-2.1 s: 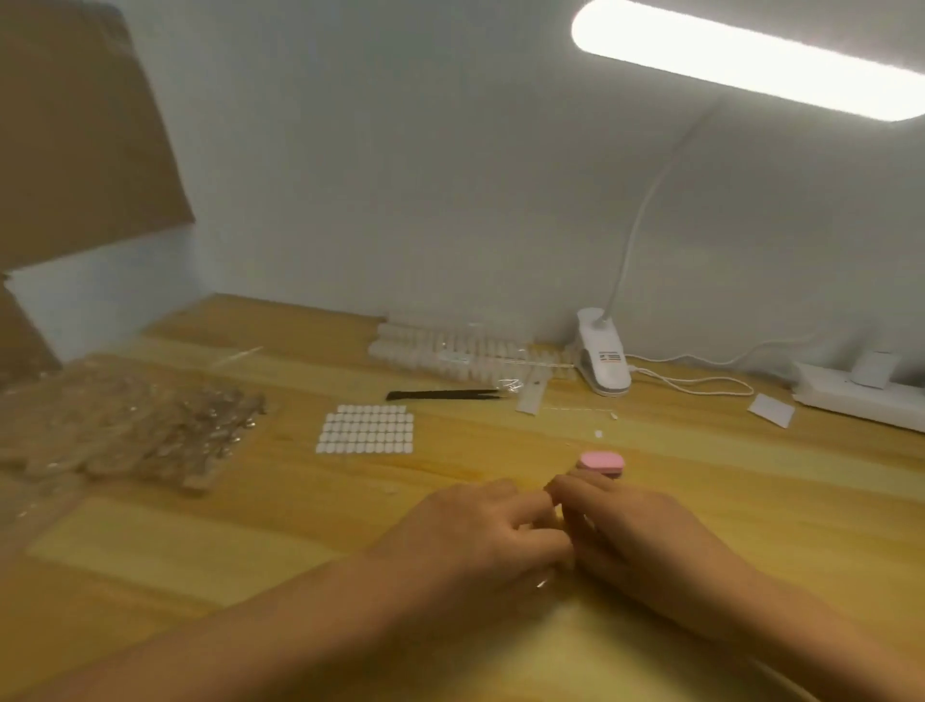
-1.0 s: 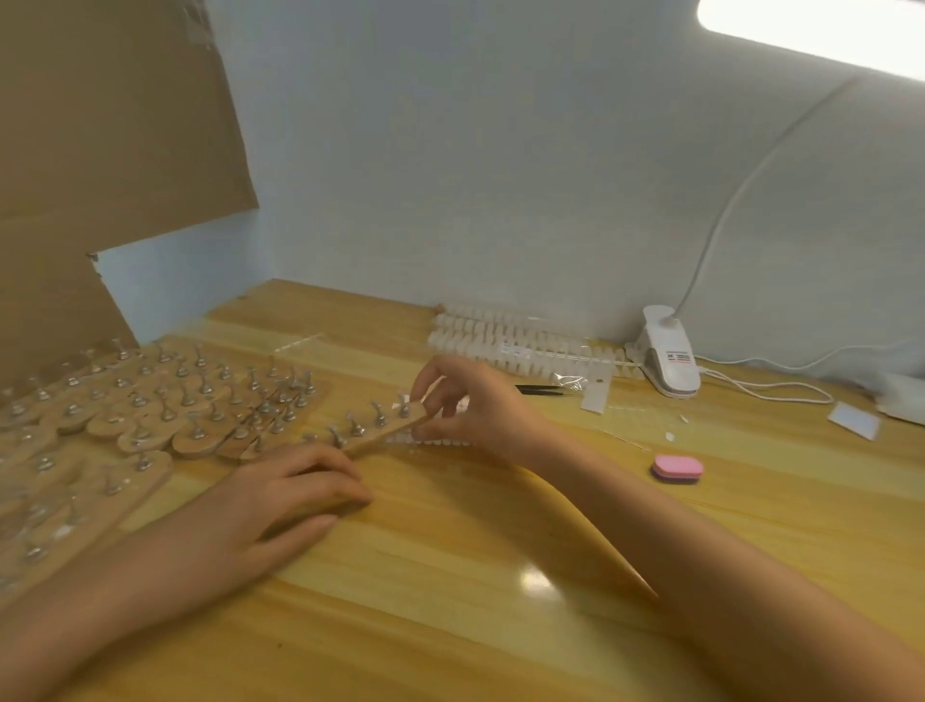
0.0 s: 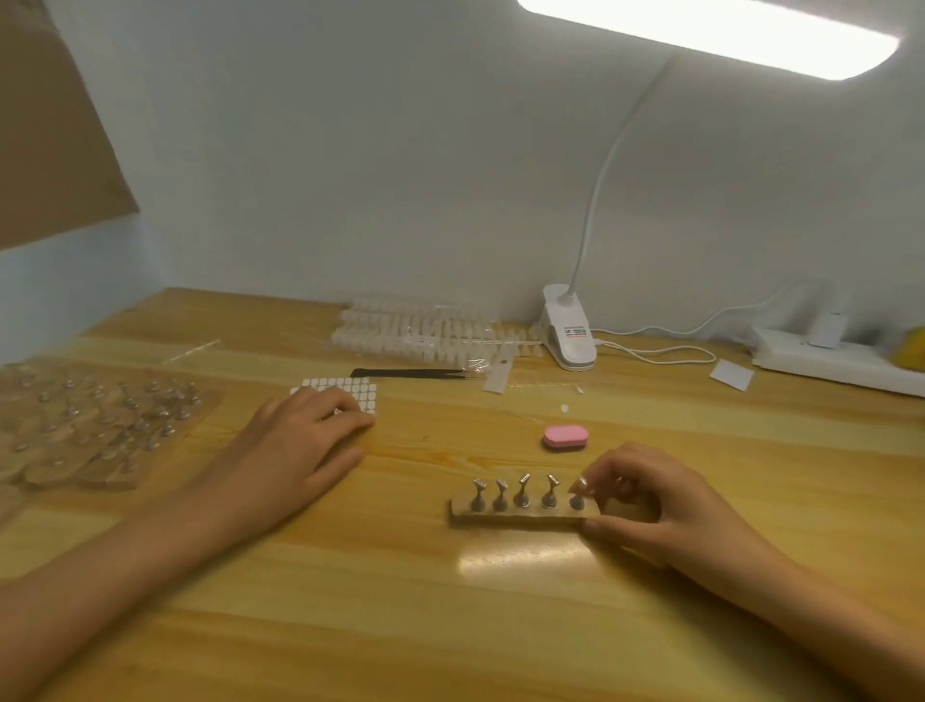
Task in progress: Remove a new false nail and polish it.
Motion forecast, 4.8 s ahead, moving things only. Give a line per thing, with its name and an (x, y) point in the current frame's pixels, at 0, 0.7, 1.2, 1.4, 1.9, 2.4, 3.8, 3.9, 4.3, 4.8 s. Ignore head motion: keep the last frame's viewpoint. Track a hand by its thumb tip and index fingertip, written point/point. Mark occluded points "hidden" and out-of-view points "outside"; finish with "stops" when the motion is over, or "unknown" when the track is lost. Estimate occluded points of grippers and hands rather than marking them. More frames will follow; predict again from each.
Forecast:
pink nail buffer: (565, 436) (577, 435) (625, 411) stops
clear strip of false nails: (546, 389) (546, 389) (546, 389) (546, 389) (546, 389) (558, 371) (522, 400) (522, 399) (510, 408) (554, 393)
left hand: (368, 445)/(381, 414) (490, 423)/(516, 394) (454, 419)/(473, 394) (424, 400)/(438, 386) (481, 398)/(493, 393) (511, 370)/(483, 317) (508, 386)/(503, 385) (507, 386)/(502, 386) (507, 388)/(505, 388) (525, 400)/(529, 395)
right hand: (580, 525)/(579, 495) (575, 441)/(574, 423) (623, 420)/(625, 407) (643, 390)/(641, 388) (604, 391)/(609, 370) (600, 373)/(599, 359) (550, 411)/(546, 392) (549, 413)/(542, 393) (538, 424)/(528, 399) (581, 375)/(564, 373)

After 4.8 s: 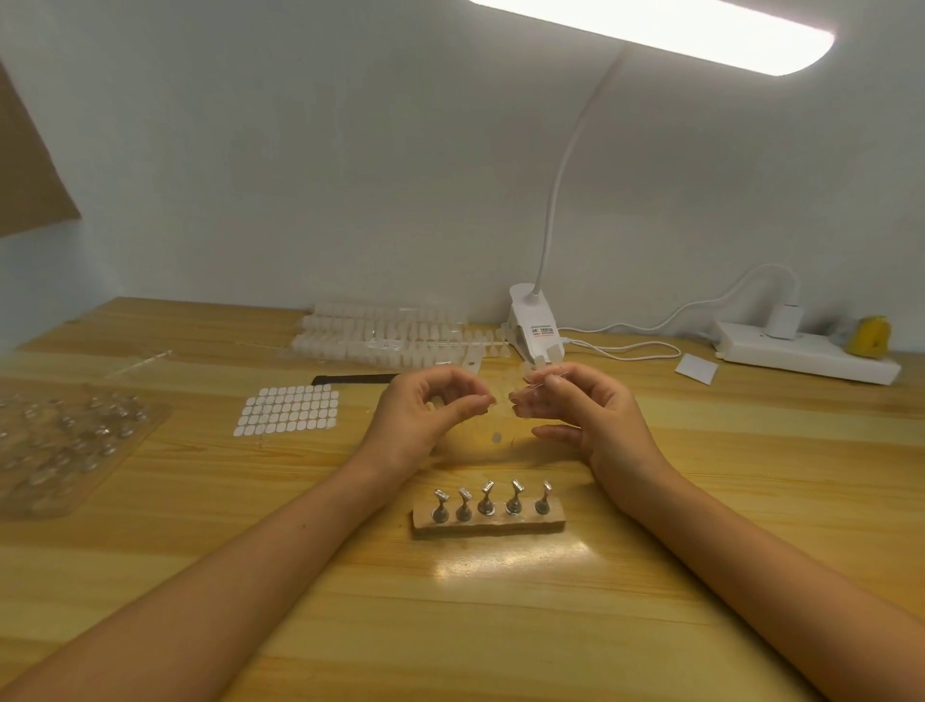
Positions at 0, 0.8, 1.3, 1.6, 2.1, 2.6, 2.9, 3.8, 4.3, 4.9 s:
pink nail buffer: (592, 409) (592, 409) (592, 409) (592, 409) (592, 409) (592, 409) (592, 409) (508, 419) (502, 431) (515, 410)
clear strip of false nails: (517, 394) (526, 391) (508, 406) (499, 413) (512, 406) (500, 416) (512, 423) stops
clear false nail: hidden hidden hidden hidden hidden (474, 364) (468, 388) (490, 408) (495, 410) (497, 413)
thin clear plastic sprue: (471, 400) hidden hidden (379, 408) stops
left hand: (489, 402)/(492, 396) (468, 387)/(468, 364) (513, 391)/(511, 373) (510, 383)/(511, 377) (511, 392)/(500, 394) (473, 356)/(477, 366) (469, 390)/(465, 389) (494, 408)/(490, 405) (495, 406)/(493, 406) (497, 408)/(497, 409)
right hand: (544, 374)/(527, 373) (544, 378)/(528, 375) (526, 392)/(524, 376) (506, 404)/(517, 410) (514, 400)/(516, 417) (523, 397)/(528, 406) (547, 394)/(558, 400) (505, 434)/(496, 403) (511, 416)/(504, 407) (522, 402)/(514, 395)

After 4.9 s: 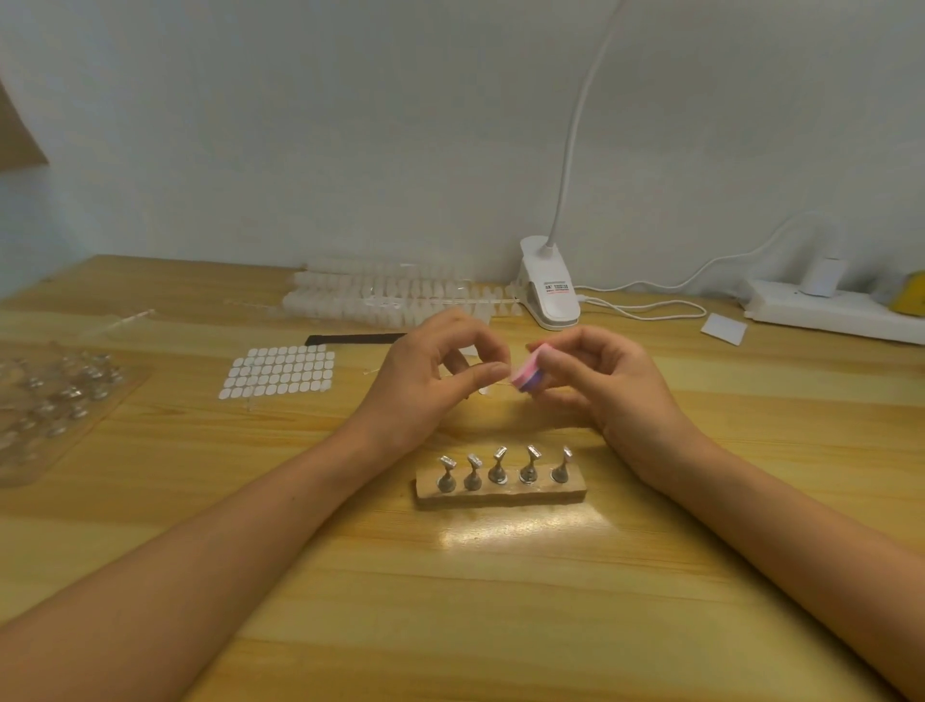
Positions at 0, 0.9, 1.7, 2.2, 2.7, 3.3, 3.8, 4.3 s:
pink nail buffer: (530, 369) (511, 396) (534, 373) (544, 360) (531, 371) (542, 355) (551, 351) (538, 367)
right hand: (539, 359)/(529, 353) (518, 382)/(517, 374) (540, 350)/(541, 350) (550, 345)/(551, 345) (534, 359)/(543, 353) (546, 354)/(557, 346) (552, 349)/(562, 344) (542, 362)/(552, 354)

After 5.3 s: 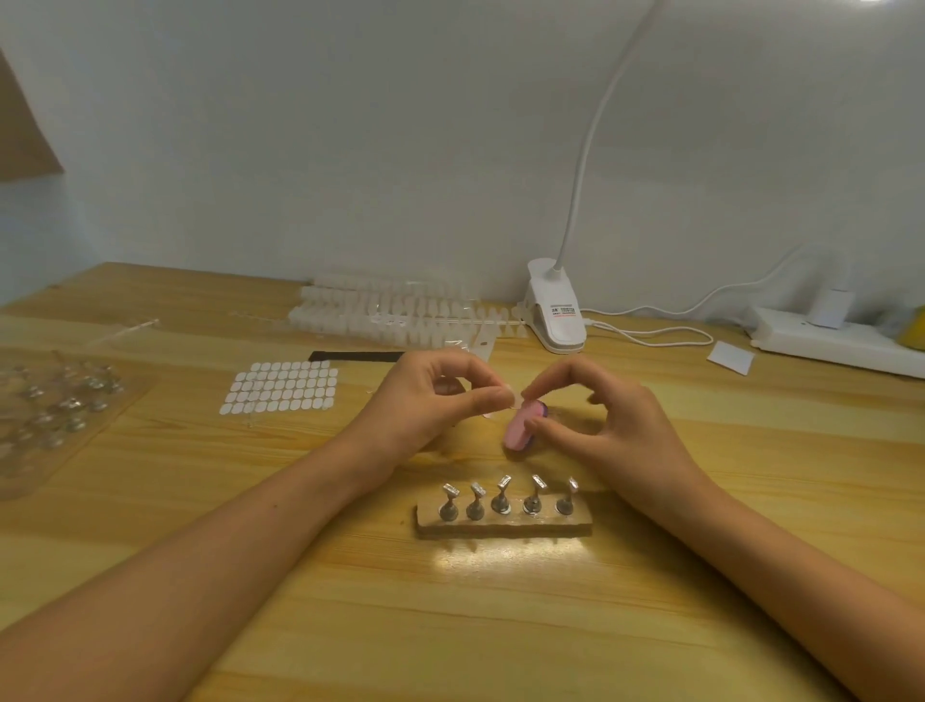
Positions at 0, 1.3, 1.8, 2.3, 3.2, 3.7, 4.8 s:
pink nail buffer: (523, 426) (520, 458) (520, 458) (520, 458) hidden hidden (539, 437)
clear false nail: (517, 398) (456, 487) (447, 491) (442, 491) (441, 491) (444, 484) (448, 485)
left hand: (520, 396)/(514, 396) (467, 509)/(470, 415) (464, 510)/(446, 497) (464, 513)/(441, 503) (465, 512)/(446, 500) (459, 512)/(447, 494) (492, 412)/(508, 409)
right hand: (523, 422)/(528, 401) (449, 510)/(448, 475) (436, 510)/(443, 487) (432, 511)/(435, 485) (435, 508)/(436, 480) (434, 503)/(434, 479) (532, 441)/(533, 412)

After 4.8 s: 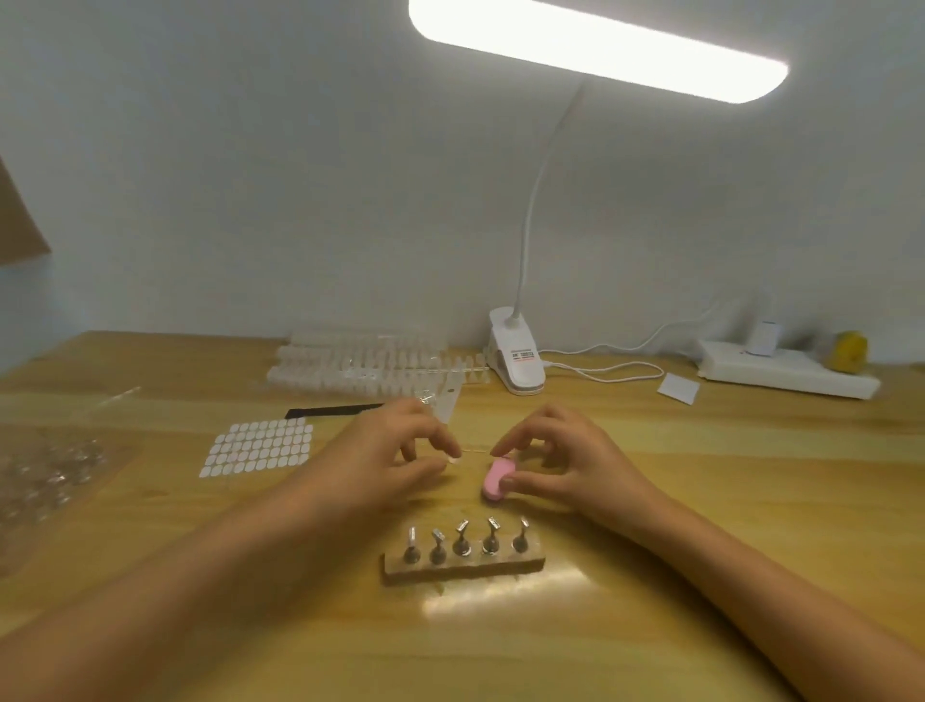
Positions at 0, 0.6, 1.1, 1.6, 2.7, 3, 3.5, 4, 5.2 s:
pink nail buffer: (499, 479) (547, 442) hidden hidden (535, 434) (476, 466) (486, 453) (480, 462) (475, 473)
left hand: (453, 460)/(468, 455) (492, 453)/(490, 403) (473, 454)/(470, 424) (474, 439)/(462, 435) (469, 454)/(462, 453) (469, 448)/(464, 446) (464, 442)/(462, 438) (466, 445)/(466, 442) (468, 449)/(469, 445)
right hand: (491, 484)/(492, 456) (543, 447)/(555, 431) (482, 447)/(489, 446) (481, 447)/(483, 445) (531, 445)/(525, 425) (468, 472)/(467, 457) (484, 455)/(488, 432) (482, 456)/(496, 440) (481, 460)/(495, 444)

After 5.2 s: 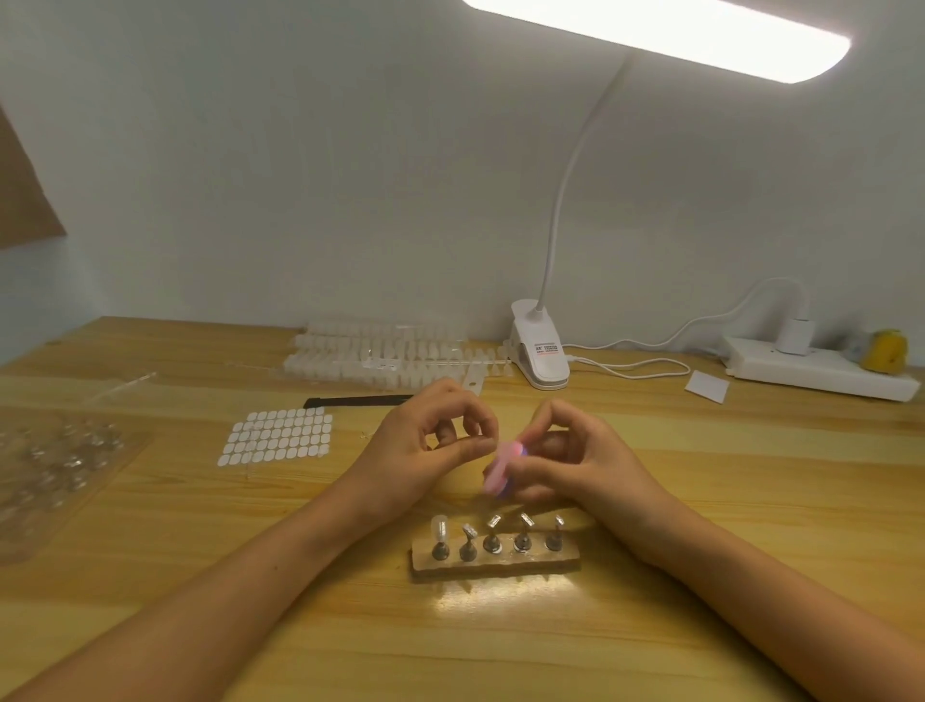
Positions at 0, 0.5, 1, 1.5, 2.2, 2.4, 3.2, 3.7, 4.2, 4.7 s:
pink nail buffer: (503, 468) (496, 473) (509, 447) (521, 433) (518, 434) (507, 449) (519, 435) (510, 451) (506, 457) (547, 460)
right hand: (511, 454)/(524, 438) (507, 462)/(521, 443) (514, 446)/(529, 433) (524, 436)/(536, 425) (522, 438)/(532, 425) (515, 447)/(526, 433) (524, 428)/(527, 423) (516, 439)/(525, 430) (513, 447)/(520, 433) (548, 459)/(549, 443)

